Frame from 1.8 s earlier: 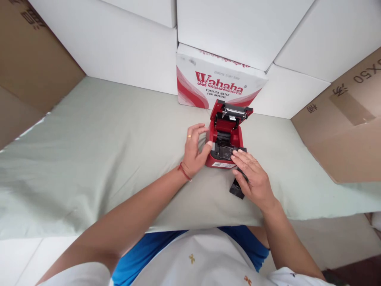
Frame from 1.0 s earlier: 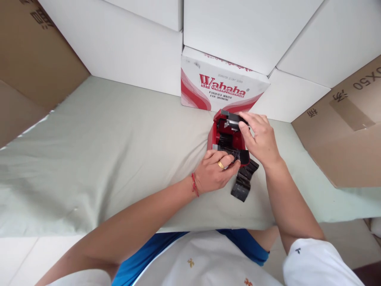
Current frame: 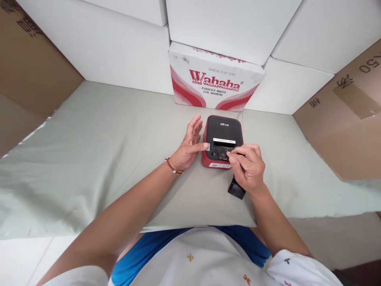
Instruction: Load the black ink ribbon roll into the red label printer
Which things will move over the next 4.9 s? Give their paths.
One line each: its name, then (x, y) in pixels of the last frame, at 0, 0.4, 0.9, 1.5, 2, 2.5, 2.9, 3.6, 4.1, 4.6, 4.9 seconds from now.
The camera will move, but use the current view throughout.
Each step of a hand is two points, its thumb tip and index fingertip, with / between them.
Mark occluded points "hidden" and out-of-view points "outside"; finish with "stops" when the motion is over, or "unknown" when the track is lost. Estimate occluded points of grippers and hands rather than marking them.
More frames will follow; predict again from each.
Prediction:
black ink ribbon roll: (220, 139) (220, 139) (220, 139) (266, 172) (260, 177) stops
black ink ribbon roll: (236, 188) (236, 188) (236, 188) (236, 188) (238, 173) (220, 145) (217, 135) (218, 135) hidden hidden hidden
left hand: (209, 146)/(200, 116) (211, 147)/(207, 120) (211, 146)/(210, 122) (210, 145)/(210, 123) (209, 145)/(209, 123) (210, 145)/(210, 123) (209, 145)/(208, 129) (219, 160)/(226, 158) (213, 157)/(220, 143) (204, 142)/(212, 136) (208, 142)/(200, 117)
right hand: (232, 156)/(224, 158) (233, 144)/(230, 152) (225, 138)/(222, 136) (268, 162)/(268, 161) (245, 160)/(241, 155) (229, 140)/(227, 133) (225, 132)/(222, 126) (235, 118)/(229, 112) (240, 139)/(229, 146) (239, 140)/(228, 147) (234, 150)/(224, 160)

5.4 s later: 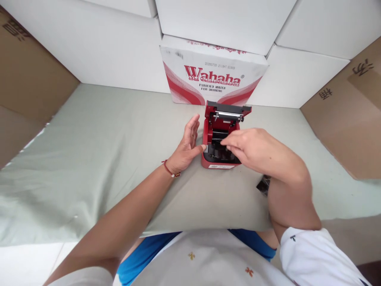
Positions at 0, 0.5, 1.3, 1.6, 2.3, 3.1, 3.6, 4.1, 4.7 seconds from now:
black ink ribbon roll: (264, 184) (264, 184) (264, 184) (264, 184) (280, 182) (222, 135) (216, 140) (220, 151) hidden
black ink ribbon roll: (219, 138) (220, 138) (265, 139) (241, 175) stops
left hand: (207, 148)/(198, 116) (207, 147)/(207, 122) (206, 147)/(206, 121) (207, 147)/(206, 122) (207, 147)/(208, 122) (215, 160)/(219, 147) (225, 168)/(237, 165) (226, 167)/(237, 165) (210, 154)/(214, 140)
right hand: (231, 144)/(221, 151) (225, 138)/(222, 135) (268, 129)/(269, 125) (264, 144)/(262, 142) (281, 176)/(273, 168) (223, 130)/(219, 123) (231, 112)/(224, 114) (234, 135)/(225, 133) (232, 148)/(222, 144)

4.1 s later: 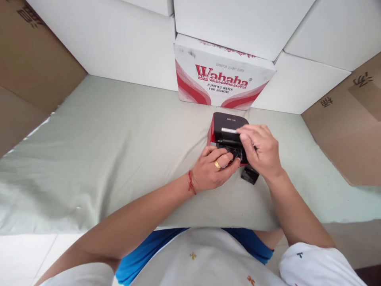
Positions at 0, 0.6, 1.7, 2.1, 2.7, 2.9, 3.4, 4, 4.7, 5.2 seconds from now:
black ink ribbon roll: (229, 149) hidden (227, 141) (232, 137) (274, 174) (264, 184) stops
black ink ribbon roll: (250, 174) (250, 174) (250, 174) (250, 174) (250, 174) (258, 162) (253, 171) (223, 137) (226, 136) hidden
left hand: (231, 166)/(243, 165) (218, 153)/(224, 138) (215, 147)/(213, 122) (215, 147)/(214, 122) (214, 146)/(213, 122) (214, 147)/(213, 122) (213, 144)/(214, 121) (229, 171)/(234, 156) (226, 163)/(234, 160) (226, 161)/(232, 151)
right hand: (242, 135)/(232, 133) (239, 147)/(228, 143) (234, 136)/(229, 136) (236, 140)/(231, 132) (274, 155)/(271, 154) (257, 151)/(254, 146) (261, 155)/(256, 148) (230, 134)/(227, 129) (240, 116)/(237, 102) (245, 138)/(232, 144)

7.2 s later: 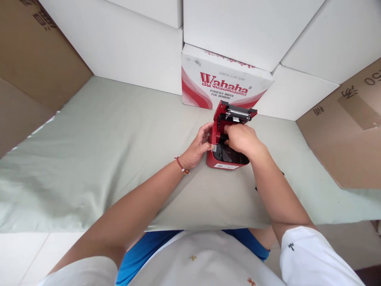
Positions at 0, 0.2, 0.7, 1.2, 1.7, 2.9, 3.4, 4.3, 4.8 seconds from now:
black ink ribbon roll: (261, 186) (261, 186) (261, 186) (269, 177) (278, 172) (229, 138) (226, 139) (227, 142) (232, 148)
black ink ribbon roll: (224, 141) (225, 142) (268, 152) (246, 185) stops
left hand: (214, 146)/(214, 123) (214, 147)/(215, 123) (214, 146)/(215, 124) (214, 146)/(214, 125) (214, 147)/(214, 125) (213, 147)/(214, 131) (227, 167)/(240, 161) (228, 167)/(237, 163) (228, 166)/(235, 164)
right hand: (228, 140)/(225, 134) (230, 140)/(226, 137) (272, 148)/(271, 140) (278, 169)/(276, 167) (282, 168)/(282, 162) (229, 137)/(225, 132) (243, 118)/(237, 121) (258, 140)/(246, 131) (247, 136)/(234, 130)

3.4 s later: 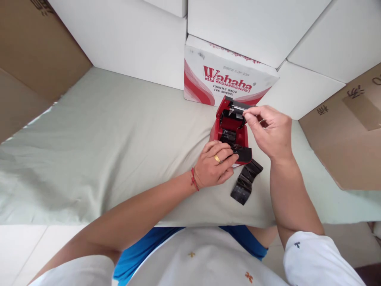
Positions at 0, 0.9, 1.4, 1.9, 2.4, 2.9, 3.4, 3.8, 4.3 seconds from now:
red label printer with black hinged lid: (232, 135) (234, 135) (231, 139) (233, 140) (231, 143) (231, 142) (232, 142) (231, 138) (232, 137)
black ink ribbon roll: (228, 137) (229, 139) (234, 146) hidden hidden hidden hidden (230, 142) (231, 140)
left hand: (229, 165)/(242, 159) (230, 165)/(239, 161) (230, 164)/(237, 162) (230, 164)/(238, 162) (216, 147)/(216, 129) (216, 145)/(214, 123) (217, 146)/(214, 118) (217, 146)/(217, 123) (217, 146)/(217, 124)
right hand: (247, 114)/(241, 118) (261, 138)/(249, 129) (250, 134)/(237, 127) (243, 146)/(232, 143) (244, 158)/(233, 155) (241, 159)/(232, 157) (241, 159)/(231, 157) (244, 147)/(236, 153) (233, 141)/(229, 138)

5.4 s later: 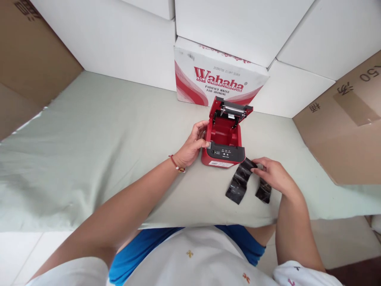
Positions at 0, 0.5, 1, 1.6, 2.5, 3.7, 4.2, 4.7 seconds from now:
black ink ribbon roll: (242, 176) (253, 153) (225, 131) (222, 134) (222, 138) hidden hidden (222, 139)
left hand: (209, 145)/(209, 123) (209, 144)/(210, 123) (209, 144)/(210, 123) (209, 143)/(209, 128) (217, 160)/(224, 155) (206, 141)/(214, 136) (207, 142)/(197, 114) (208, 146)/(205, 123)
right hand: (253, 168)/(249, 163) (260, 153)/(258, 143) (228, 135)/(223, 128) (227, 132)/(224, 128) (239, 115)/(233, 109) (242, 143)/(234, 151) (238, 155)/(232, 161) unknown

